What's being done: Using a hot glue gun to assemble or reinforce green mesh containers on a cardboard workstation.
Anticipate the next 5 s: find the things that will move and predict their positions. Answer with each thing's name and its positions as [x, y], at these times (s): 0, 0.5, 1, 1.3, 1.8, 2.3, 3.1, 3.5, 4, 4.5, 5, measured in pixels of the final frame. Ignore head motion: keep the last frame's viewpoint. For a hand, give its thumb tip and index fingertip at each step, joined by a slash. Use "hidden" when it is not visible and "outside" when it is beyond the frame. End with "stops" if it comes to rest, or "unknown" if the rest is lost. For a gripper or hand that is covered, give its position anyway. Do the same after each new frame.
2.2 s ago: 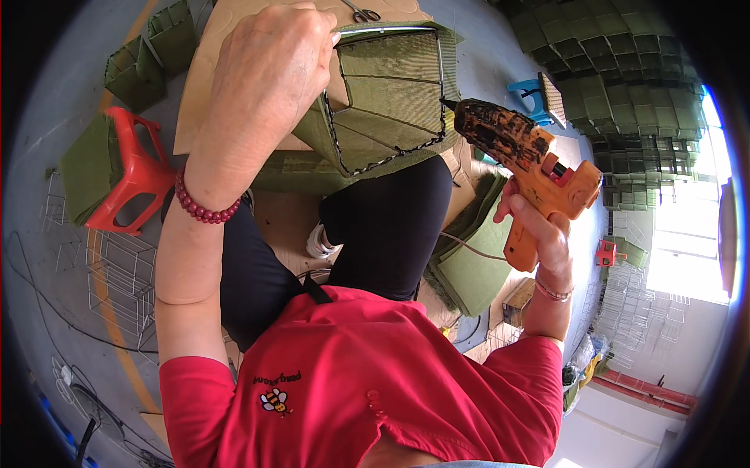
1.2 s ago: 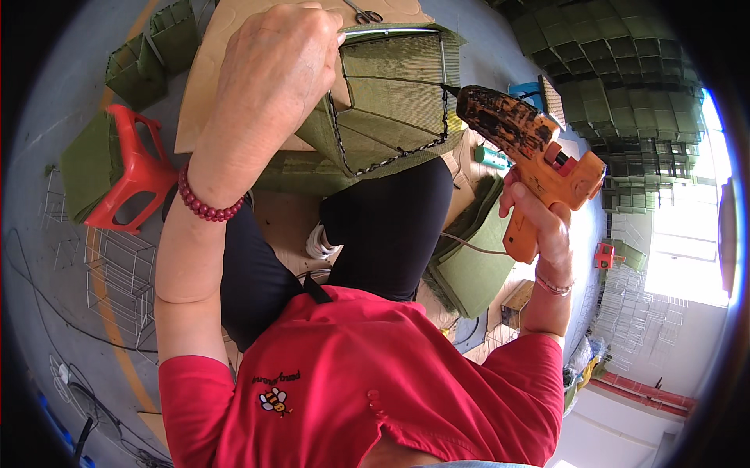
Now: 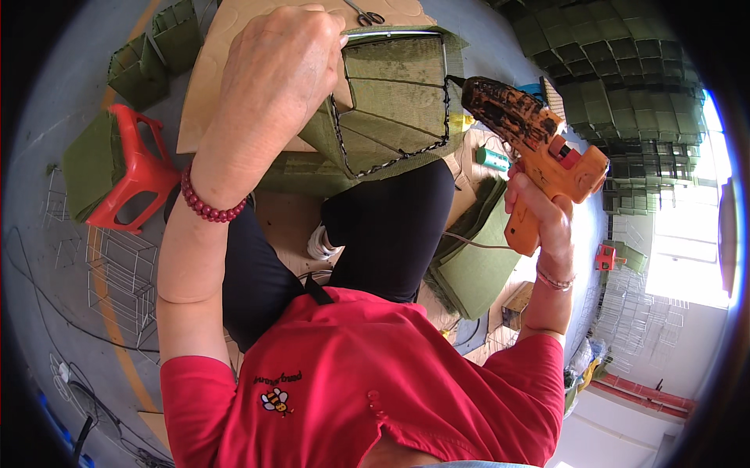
orange hot glue gun: [544, 151] [545, 149] [544, 146] [544, 149] [543, 138] [545, 141] [542, 159] [527, 164] [509, 166] [493, 174] [489, 175]
right hand: [517, 177]/[515, 167] [519, 173]/[515, 164] [518, 169]/[515, 162] [518, 174]/[514, 164] [516, 163]/[512, 155] [520, 163]/[516, 157] [513, 185]/[512, 171] [496, 198]/[498, 179] [478, 205]/[490, 193] [470, 206]/[483, 187] [466, 207]/[480, 189]

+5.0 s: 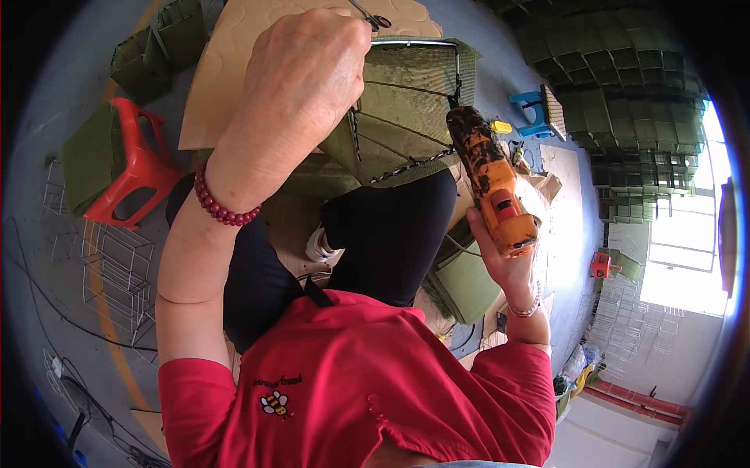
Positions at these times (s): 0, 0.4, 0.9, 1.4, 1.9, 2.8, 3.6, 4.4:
green fabric-covered wire basket: [401, 112] [400, 112] [400, 112] [401, 111] [399, 111] [399, 109] [399, 108] [394, 98]
orange hot glue gun: [493, 183] [497, 183] [499, 178] [503, 180] [508, 182] [516, 185] [520, 190] [549, 175]
right hand: [470, 214]/[483, 195] [471, 214]/[486, 200] [468, 210]/[478, 205] [469, 211]/[479, 205] [472, 215]/[481, 205] [481, 219]/[487, 207] [484, 223]/[488, 213] [543, 204]/[528, 177]

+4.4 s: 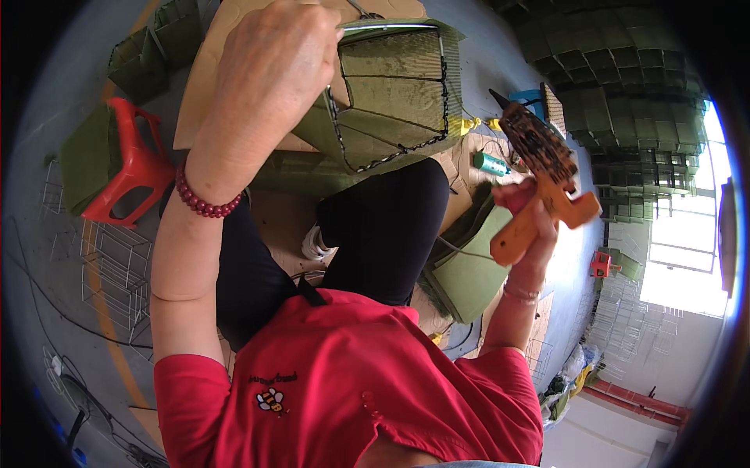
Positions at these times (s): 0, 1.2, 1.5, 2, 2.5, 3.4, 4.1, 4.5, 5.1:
green fabric-covered wire basket: [382, 96] [332, 44] [340, 45] [346, 50] [367, 48] [363, 42] [365, 50] [361, 40] [358, 54]
orange hot glue gun: [544, 173] [455, 117] [511, 142] stops
left hand: [335, 29]/[317, 32] outside outside outside [327, 79]/[341, 67] [342, 80]/[357, 65] [361, 45]/[365, 28] [331, 84]/[354, 62] [337, 22]/[351, 8]
right hand: [538, 203]/[523, 176] [441, 118]/[433, 126] [410, 87]/[401, 71] [397, 98]/[396, 89] [405, 124]/[405, 102] [390, 87]/[385, 63] [386, 55]/[378, 46] [370, 84]/[371, 52] [381, 75]/[376, 48]

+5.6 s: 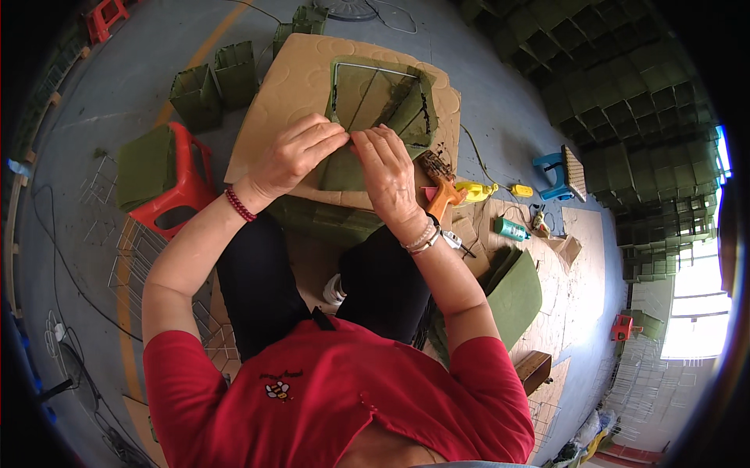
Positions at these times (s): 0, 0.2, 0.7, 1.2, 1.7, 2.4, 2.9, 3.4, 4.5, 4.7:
green fabric-covered wire basket: [375, 117] [376, 116] [369, 115] [371, 109] [373, 109] [371, 112] [359, 97] [364, 97] [357, 89] [360, 92]
left hand: [327, 144]/[347, 129] [332, 137]/[368, 112] [329, 131]/[346, 115] [348, 146]/[365, 136] [359, 137]/[368, 129] [333, 136]/[348, 126] [374, 132]/[372, 125] [343, 97]/[354, 84] [338, 110]/[358, 92] [344, 106]/[365, 89]
right hand: [361, 154]/[359, 131] [368, 153]/[360, 140] [413, 144]/[405, 116] [384, 156]/[381, 139] [383, 150]/[381, 141] [373, 148]/[380, 130] [398, 138]/[395, 131] [391, 113]/[393, 104] [368, 111]/[363, 96] [370, 113]/[366, 105]

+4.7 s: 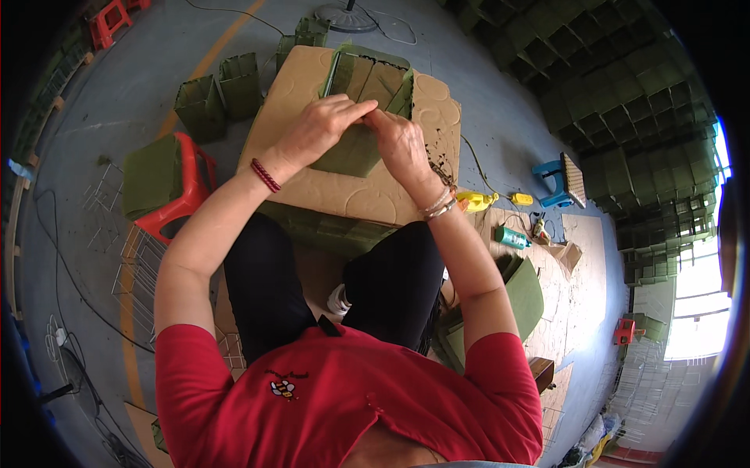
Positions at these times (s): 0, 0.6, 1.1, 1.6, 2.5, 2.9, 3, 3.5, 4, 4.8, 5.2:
green fabric-covered wire basket: [364, 105] [369, 104] [367, 114] [363, 115] [363, 131] [365, 125] [358, 123] [353, 130] [356, 125] [355, 112] [355, 113]
left hand: [350, 120]/[370, 103] [366, 121]/[383, 104] [347, 111]/[369, 100] [374, 151]/[386, 128] [334, 134]/[349, 128] [344, 155]/[355, 148] [361, 171]/[371, 161] [312, 82]/[316, 57] [354, 203]/[365, 195] [354, 180]/[361, 171] [354, 166]/[359, 149]
right hand: [374, 126]/[370, 118] [392, 120]/[389, 111] [358, 121]/[365, 123] [383, 140]/[387, 130] [455, 151]/[453, 142] [406, 167]/[403, 154] [408, 154]/[405, 140] [443, 116]/[410, 109] [435, 155]/[432, 146] [404, 176]/[399, 161] [393, 164]/[386, 141]

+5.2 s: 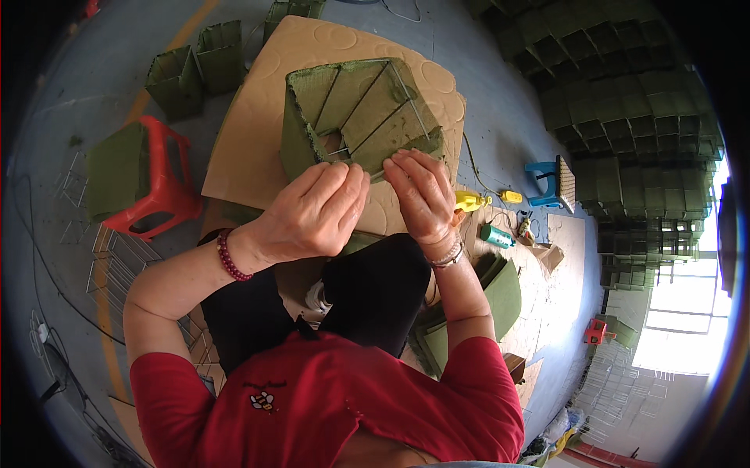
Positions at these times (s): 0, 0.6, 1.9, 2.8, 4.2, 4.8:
green fabric-covered wire basket: [356, 126] [358, 148] [360, 153] [348, 143] [354, 153] [355, 152]
left hand: [349, 192]/[358, 174] [343, 139]/[356, 127] [301, 169]/[341, 142] [318, 170]/[336, 161] [365, 212]/[381, 191] [368, 195]/[382, 175]
right hand: [395, 188]/[391, 163] [391, 171]/[384, 162] [332, 190]/[339, 176] [353, 192]/[355, 172] [398, 184]/[391, 173] [400, 189]/[392, 175]

